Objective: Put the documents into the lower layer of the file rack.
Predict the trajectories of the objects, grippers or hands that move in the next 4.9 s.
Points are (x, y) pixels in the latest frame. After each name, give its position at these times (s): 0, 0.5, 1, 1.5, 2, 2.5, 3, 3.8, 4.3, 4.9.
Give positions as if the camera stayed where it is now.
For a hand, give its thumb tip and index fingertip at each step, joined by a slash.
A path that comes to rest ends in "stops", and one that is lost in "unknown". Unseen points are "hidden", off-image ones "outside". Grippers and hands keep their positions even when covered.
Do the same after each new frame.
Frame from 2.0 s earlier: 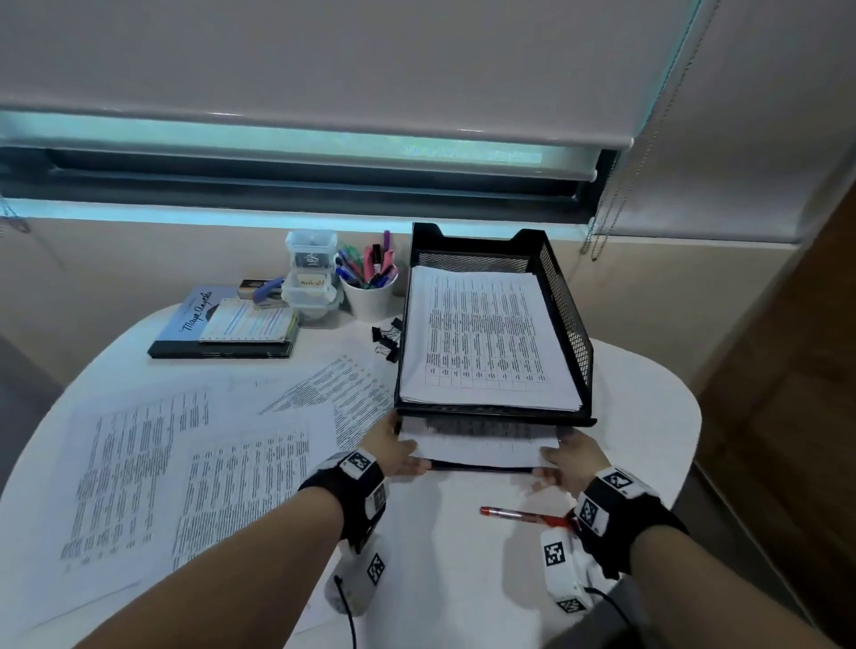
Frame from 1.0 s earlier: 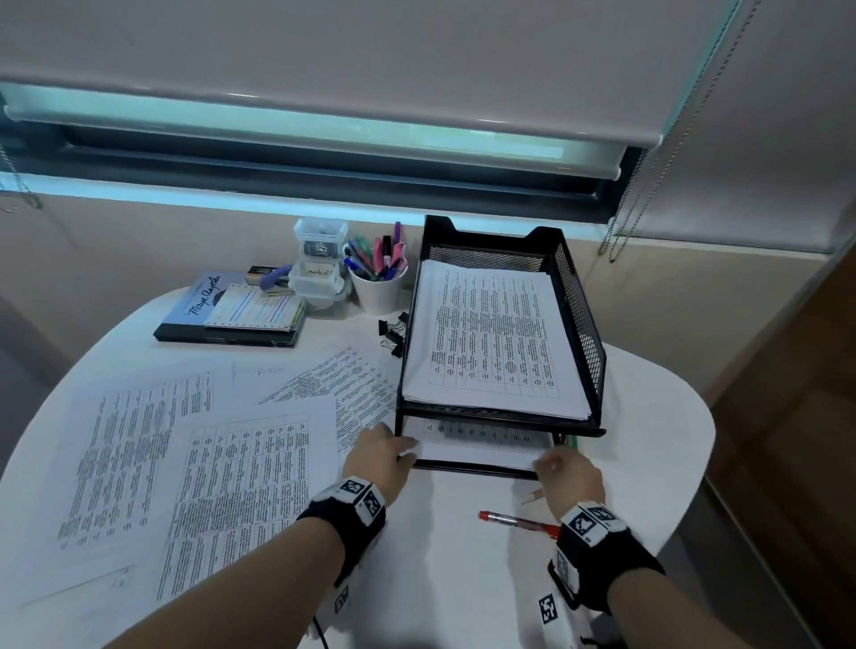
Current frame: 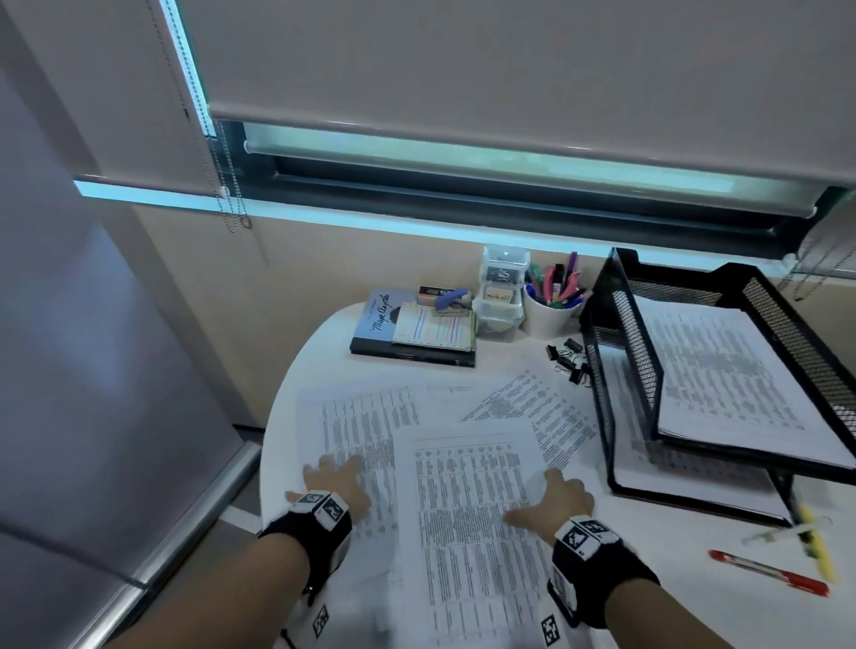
stack of printed papers: (475, 529) (457, 522) (458, 524) (431, 503) (412, 501) (407, 507) (389, 499) (391, 483) (396, 484) (428, 483)
single printed sheet: (542, 408) (542, 408) (542, 408) (542, 408) (542, 408) (542, 408) (520, 416) (539, 379) (535, 353) (463, 479)
left hand: (359, 494)/(360, 456) (365, 499)/(310, 460) (349, 498)/(318, 460) (361, 483)/(358, 477) (359, 496)/(349, 482) (360, 504)/(350, 488) (331, 492)/(326, 476) (342, 478)/(332, 464) (352, 485)/(341, 461) (354, 479)/(342, 466)
right hand: (500, 511)/(551, 472) (499, 516)/(555, 486) (498, 518)/(559, 490) (499, 490)/(517, 485) (494, 503)/(541, 473) (500, 485)/(507, 473) (495, 489)/(558, 473) (574, 399)/(570, 398) (600, 357)/(591, 353) (522, 481)/(551, 465)

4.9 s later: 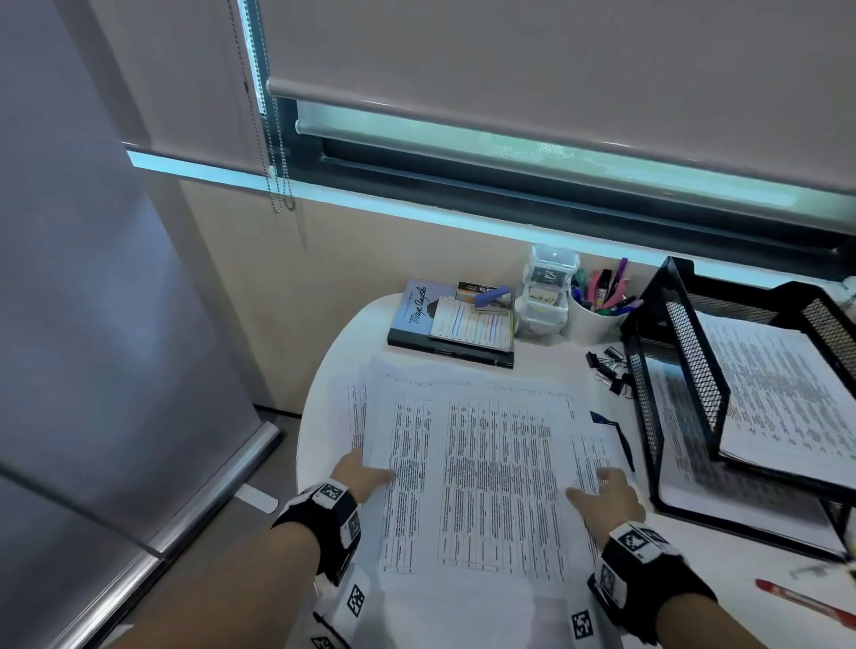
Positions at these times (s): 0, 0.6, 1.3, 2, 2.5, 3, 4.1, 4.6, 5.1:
stack of printed papers: (475, 484) (476, 482) (442, 485) (465, 477) (451, 480) (447, 479) (449, 483) (465, 480) (453, 478)
single printed sheet: (502, 482) (487, 475) (584, 393) (472, 473) hidden hidden hidden hidden hidden
single printed sheet: (595, 459) (595, 459) (595, 459) (595, 459) (595, 459) (595, 459) (577, 493) (608, 455) (562, 430)
left hand: (394, 473)/(379, 458) (403, 484)/(389, 461) (390, 478)/(381, 464) (394, 456)/(378, 455) (399, 478)/(392, 466) (391, 479)/(381, 469) (393, 481)/(383, 471) (409, 478)/(398, 470) (420, 477)/(411, 465)
right hand: (566, 490)/(595, 476) (549, 500)/(564, 477) (668, 384)/(663, 375) (548, 492)/(560, 466) (551, 493)/(572, 467) (529, 498)/(540, 474) (599, 512)/(634, 478) (658, 398)/(649, 396) (624, 385)/(633, 372)

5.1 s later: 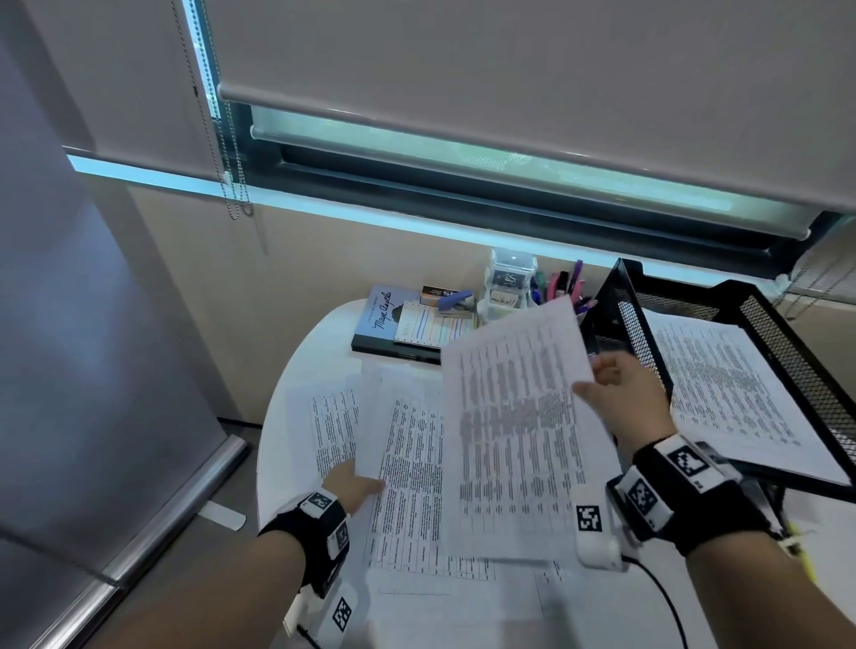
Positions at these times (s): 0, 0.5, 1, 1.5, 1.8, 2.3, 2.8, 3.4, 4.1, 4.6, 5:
stack of printed papers: (417, 482) (462, 482) (440, 476) (457, 381) (448, 405) (449, 421) (456, 408) (459, 394) (452, 406) (478, 423) (530, 454)
single printed sheet: (519, 428) (478, 483) hidden hidden hidden hidden hidden hidden hidden hidden hidden
left hand: (384, 483)/(376, 471) (397, 475)/(380, 464) (402, 479)/(390, 460) (410, 401)/(397, 380) (410, 404)/(396, 383) (402, 396)/(394, 376) (414, 375)/(404, 354) (413, 380)/(403, 363) (389, 465)/(383, 455) (412, 481)/(408, 463) (475, 533)/(476, 501)
right hand: (575, 382)/(583, 369) (528, 491)/(557, 466) (500, 471)/(528, 454) (528, 399)/(532, 368) (504, 409)/(511, 382) (499, 397)/(508, 384) (518, 381)/(522, 364) (510, 396)/(512, 379) (487, 464)/(486, 453) (523, 486)/(523, 477) (592, 517)/(589, 499)

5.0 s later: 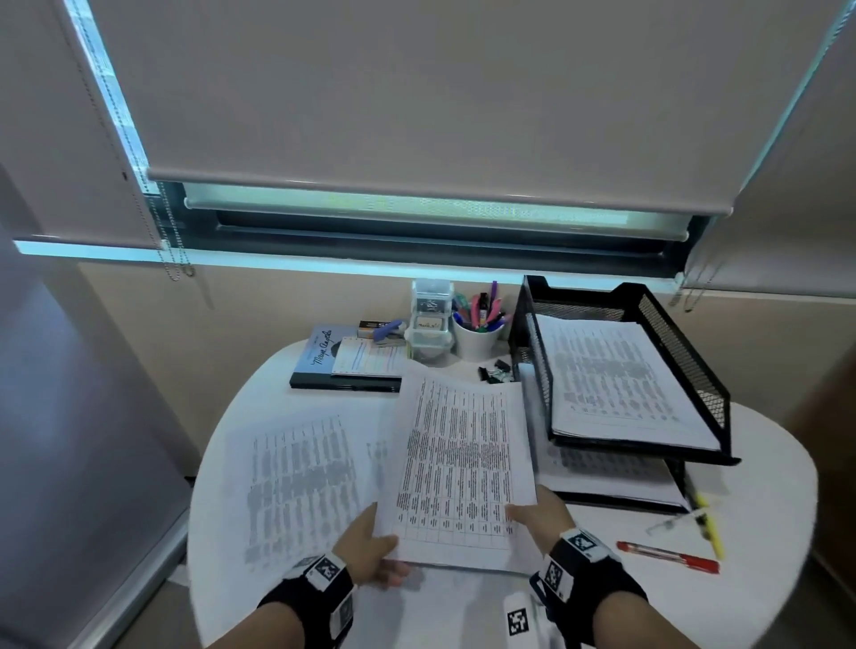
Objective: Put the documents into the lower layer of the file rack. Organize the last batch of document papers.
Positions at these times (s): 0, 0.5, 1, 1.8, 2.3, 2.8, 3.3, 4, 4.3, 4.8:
stack of printed papers: (459, 464) (551, 486) (601, 497) (592, 475) (598, 468) stops
batch of printed documents: (301, 484) (301, 484) (301, 484) (301, 484) (301, 484) (359, 493) (389, 501) (417, 505) (423, 510) (437, 521)
left hand: (395, 542)/(398, 512) (514, 554)/(511, 524) (567, 535)/(565, 515) (541, 487)/(546, 483) (507, 493)/(506, 488) (372, 524)/(343, 486) (367, 568)/(339, 499) (367, 544)/(359, 506) (342, 528)/(320, 498) (323, 531)/(314, 489)
right hand: (508, 513)/(507, 497) (647, 548)/(635, 528) (693, 544)/(680, 535) (681, 494)/(687, 486) (616, 497)/(637, 518) (467, 513)/(481, 501) (445, 519)/(477, 495) (423, 517)/(473, 495) (429, 526)/(475, 490) (486, 509)/(495, 507)

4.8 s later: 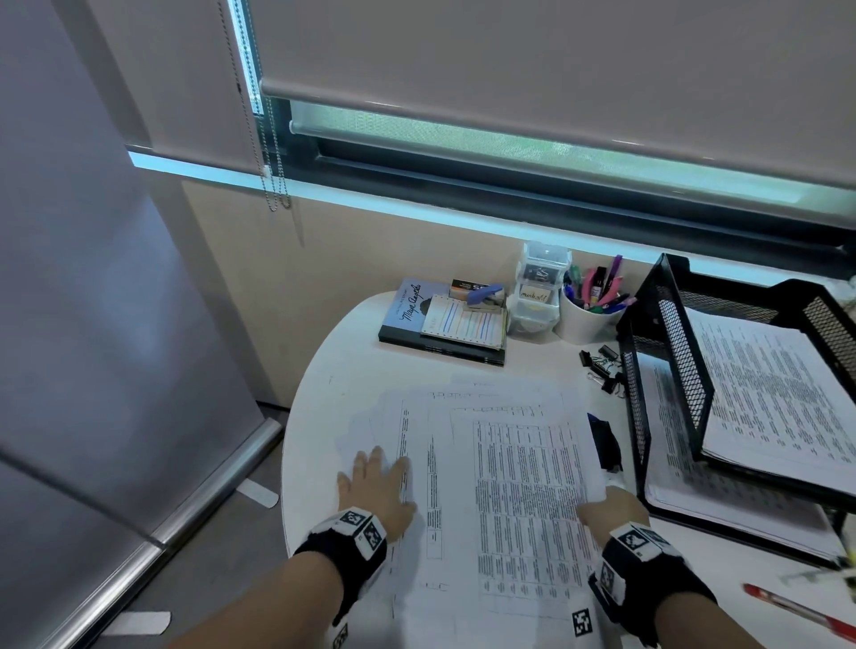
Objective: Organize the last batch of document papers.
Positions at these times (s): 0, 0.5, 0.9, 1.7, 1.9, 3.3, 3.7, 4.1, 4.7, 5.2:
batch of printed documents: (502, 498) (500, 506) (503, 505) (504, 507) (500, 508) (500, 415) (500, 421) (507, 404) (511, 437) (513, 484)
left hand: (411, 499)/(401, 453) (409, 495)/(376, 464) (395, 482)/(378, 487) (442, 480)/(418, 487) (443, 516)/(428, 498) (452, 398)/(445, 380) (454, 398)/(446, 376) (454, 399)/(448, 379) (462, 461)/(452, 461) (416, 504)/(395, 454)
right hand: (585, 512)/(594, 510) (563, 519)/(608, 491) (568, 511)/(589, 505) (565, 509)/(575, 492) (549, 509)/(564, 488) (543, 414)/(556, 396) (545, 407)/(553, 392) (548, 406)/(553, 387) (556, 434)/(559, 423) (562, 489)/(566, 487)

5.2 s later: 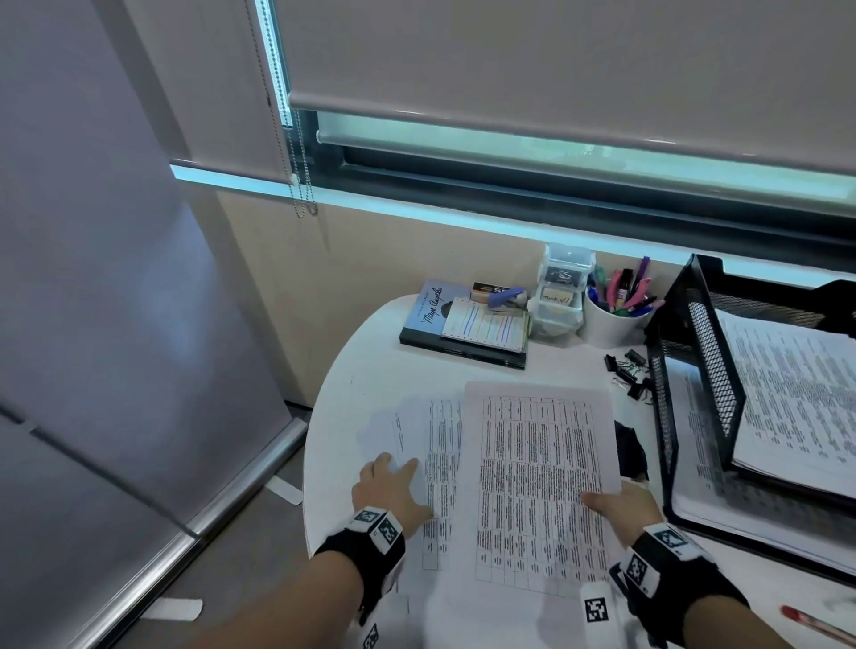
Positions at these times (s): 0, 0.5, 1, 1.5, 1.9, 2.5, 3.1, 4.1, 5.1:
batch of printed documents: (532, 488) (521, 483) (510, 481) (511, 481) (512, 485) (524, 492) (527, 484) (527, 397) (477, 441)
left hand: (433, 505)/(413, 454) (416, 484)/(408, 446) (411, 478)/(399, 443) (402, 475)/(386, 447) (407, 473)/(385, 442) (401, 467)/(386, 439) (448, 463)/(419, 442) (472, 384)/(468, 366) (447, 475)/(431, 462)
right hand: (582, 496)/(587, 494) (574, 493)/(582, 495) (563, 494)/(569, 490) (572, 491)/(575, 491) (574, 498)/(575, 491) (586, 500)/(600, 488) (581, 493)/(581, 486) (571, 399)/(575, 390) (538, 478)/(529, 468)

